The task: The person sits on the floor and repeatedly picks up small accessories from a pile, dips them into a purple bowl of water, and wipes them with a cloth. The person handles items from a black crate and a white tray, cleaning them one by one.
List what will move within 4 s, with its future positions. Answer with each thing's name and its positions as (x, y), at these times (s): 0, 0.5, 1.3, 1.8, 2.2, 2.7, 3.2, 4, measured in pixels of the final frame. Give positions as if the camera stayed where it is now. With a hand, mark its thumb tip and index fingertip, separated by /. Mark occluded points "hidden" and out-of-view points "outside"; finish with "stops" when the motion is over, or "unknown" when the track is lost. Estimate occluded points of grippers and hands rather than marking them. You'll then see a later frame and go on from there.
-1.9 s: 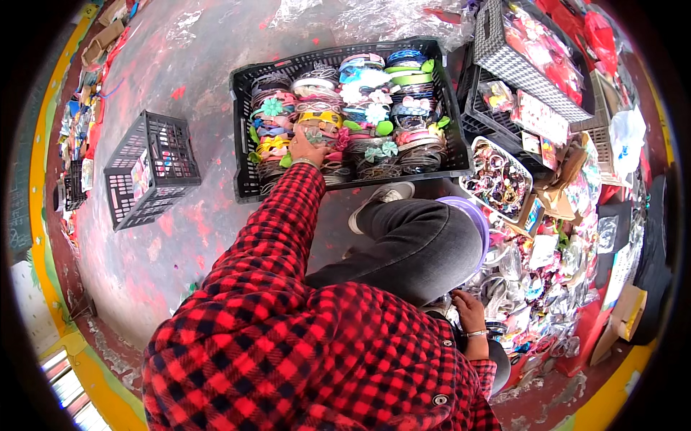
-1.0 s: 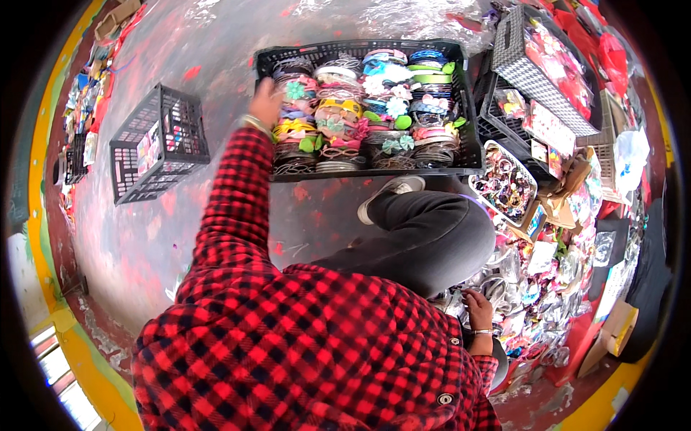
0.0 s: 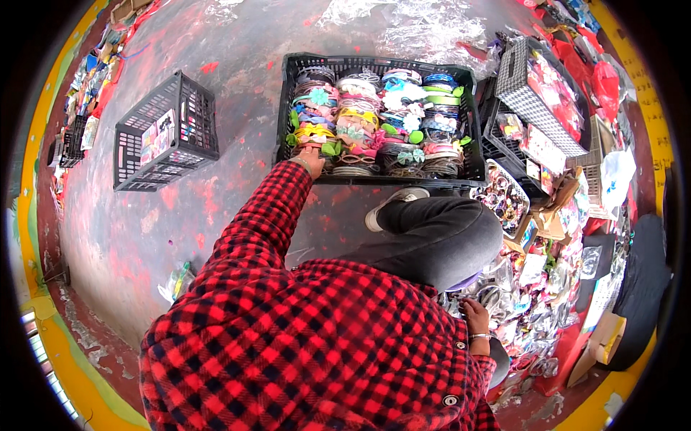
left hand: (321, 164)/(316, 156) (309, 160)/(312, 150) (315, 156)/(314, 153) (322, 140)/(320, 138) (322, 152)/(319, 152) (333, 148)/(328, 150) (328, 142)/(323, 142) (515, 405)/(517, 403)
right hand: (465, 305)/(463, 300) (465, 303)/(462, 299) (462, 302)/(460, 298) (461, 301)/(458, 297) (459, 302)/(457, 298) (458, 302)/(456, 298) (508, 331)/(501, 330) (489, 379)/(501, 376)

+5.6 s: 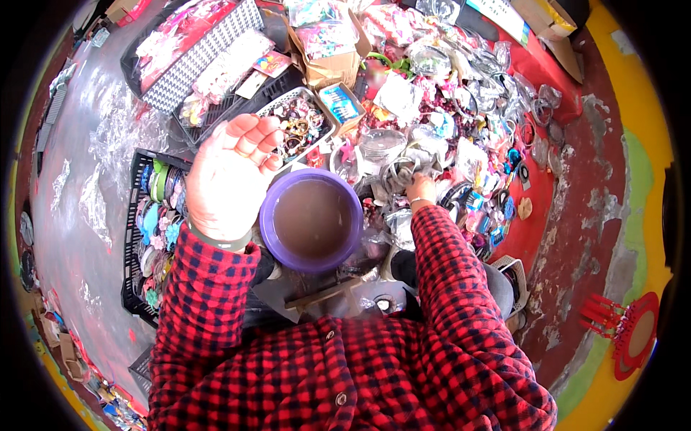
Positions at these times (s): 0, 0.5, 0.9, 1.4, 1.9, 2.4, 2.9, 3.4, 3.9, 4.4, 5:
bunch of white headbands: (401, 173) (403, 170) (363, 177) (357, 127) (360, 133) (261, 106) (305, 103) (322, 110) (353, 103) (350, 114) (351, 134)
grey-brown cleaning cloth: (362, 189) (362, 189) (346, 170) (338, 182) outside hidden hidden hidden hidden hidden outside
left hand: (215, 130)/(251, 117) (231, 126)/(263, 123) (212, 132)/(239, 129) (263, 136)/(286, 138) (348, 198)/(351, 175) (269, 153)/(287, 140) (305, 161)/(314, 138) (334, 184)/(339, 156) (348, 193)/(358, 182) (353, 215)/(356, 209) (359, 225)/(362, 214)
right hand: (409, 181)/(417, 179) (389, 155)/(385, 152) (356, 177)/(362, 173) (391, 123)/(384, 123) (421, 139)/(410, 141) (516, 132)/(473, 99) (492, 147)/(445, 106) (360, 179)/(346, 132) (373, 160)/(359, 140) (417, 122)/(390, 119) (415, 118)/(389, 124)

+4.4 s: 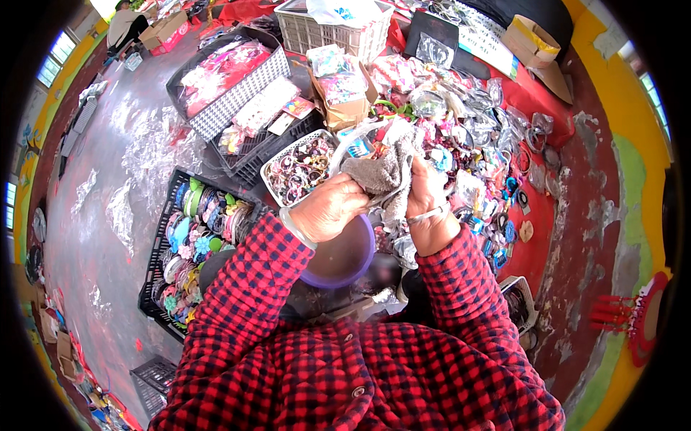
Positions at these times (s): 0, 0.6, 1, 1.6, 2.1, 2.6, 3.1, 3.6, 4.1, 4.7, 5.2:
bunch of white headbands: (358, 140) (360, 155) (336, 146) (381, 169) (345, 135) (338, 137) (321, 157) (314, 162) (326, 151) (308, 172) (315, 167)
grey-brown cleaning cloth: (385, 176) (388, 176) (363, 188) (426, 151) (356, 181) (366, 169) (333, 191) (336, 199) (340, 195) (332, 204) (330, 212)
left hand: (362, 211)/(364, 206) (367, 220)/(369, 211) (348, 198)/(354, 190) (361, 215)/(368, 209) (349, 181)/(357, 174) (320, 149)/(331, 152) (306, 150)/(326, 160) (291, 144)/(309, 154) (319, 162)/(341, 168) (285, 144)/(310, 153) (301, 148)/(317, 161)
right hand: (404, 142)/(385, 142) (405, 142)/(387, 148) (372, 161)/(364, 153) (455, 131)/(438, 126) (385, 144)/(356, 144) (366, 161)/(365, 166) (331, 200)/(327, 169) (329, 207)/(338, 193) (332, 201)/(339, 190) (327, 217)/(329, 203) (323, 216)/(327, 204)

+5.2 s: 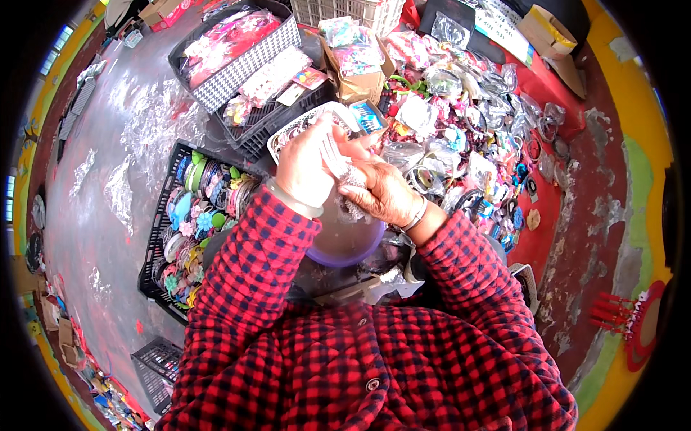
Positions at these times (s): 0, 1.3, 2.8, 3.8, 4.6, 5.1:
bunch of white headbands: (337, 138) (337, 131) (340, 111) (339, 106) (371, 103) (361, 119)
grey-brown cleaning cloth: (352, 189) (355, 186) (348, 164) (423, 110) (364, 146) (364, 136)
left hand: (322, 118)/(339, 132) (306, 118)/(316, 124) (305, 110)/(322, 123) (346, 142)/(354, 142) (371, 176)/(380, 166) (368, 166)/(377, 161)
right hand: (343, 192)/(346, 180) (345, 181)/(347, 175) (352, 179)/(360, 168) (434, 137)/(427, 111) (368, 173)/(366, 137) (362, 180)/(359, 147)

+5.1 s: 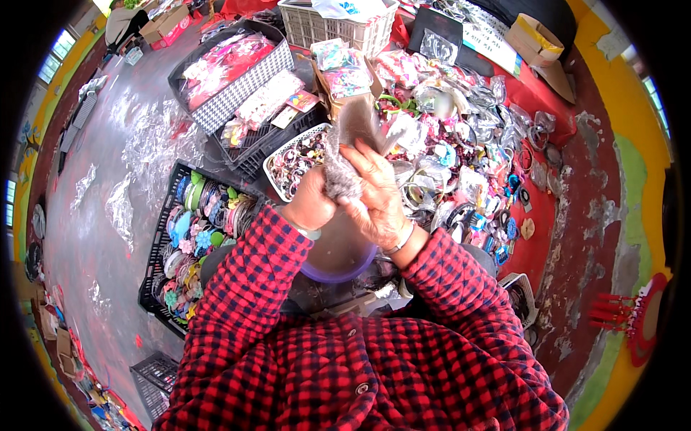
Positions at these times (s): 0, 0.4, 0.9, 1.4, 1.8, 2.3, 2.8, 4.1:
bunch of white headbands: (345, 140) (361, 179) (365, 194) (361, 185) (365, 188) (357, 169) (335, 125) (357, 130)
grey-brown cleaning cloth: (348, 156) (379, 155) (386, 178) (376, 180) (374, 187) (405, 184) (379, 151) (362, 169)
left hand: (354, 184)/(361, 179) (353, 193)/(351, 203) (353, 204)/(353, 210) (365, 198)/(359, 200) (370, 202)/(353, 201) (311, 164)/(313, 176) (327, 154)/(338, 153) (354, 177)/(350, 181)
right hand: (347, 198)/(343, 167) (392, 149)/(378, 148) (380, 160)/(381, 175) (368, 170)/(379, 174) (371, 175)/(375, 178) (407, 144)/(402, 159) (423, 128)/(389, 121) (376, 148)/(369, 138)

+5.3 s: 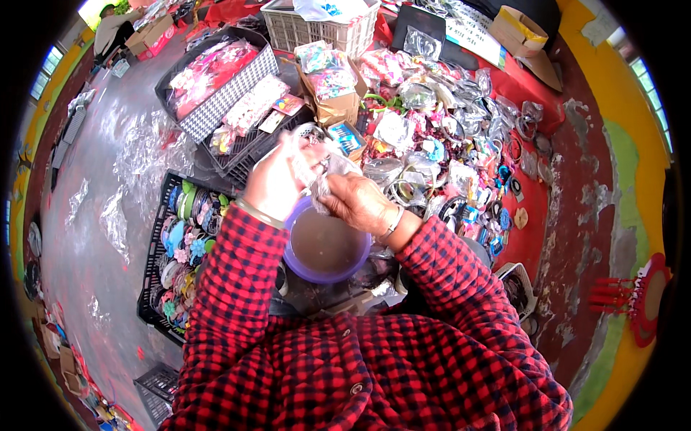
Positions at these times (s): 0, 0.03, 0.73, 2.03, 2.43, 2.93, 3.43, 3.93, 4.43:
bunch of white headbands: (306, 149) (313, 156) (323, 149) (297, 165) (312, 159) (366, 185) (374, 183) (337, 167) (224, 139)
grey-brown cleaning cloth: (329, 181) (326, 185) (327, 188) (328, 212) (352, 189) (352, 199) (353, 208) (353, 217) (329, 236)
left hand: (286, 139)/(305, 144) (295, 141)/(316, 147) (301, 147)/(325, 151) (263, 135)/(272, 145) (345, 179)/(345, 166) (377, 238)/(392, 192) (374, 229)/(390, 197) (351, 195)/(345, 165) (230, 146)/(250, 148)
right hand: (326, 199)/(330, 191) (327, 196)/(331, 188) (327, 192)/(334, 184) (319, 198)/(320, 200) (346, 161)/(346, 169) (342, 205)/(341, 195) (339, 212)/(339, 207) (336, 204)/(334, 198) (349, 229)/(348, 225)

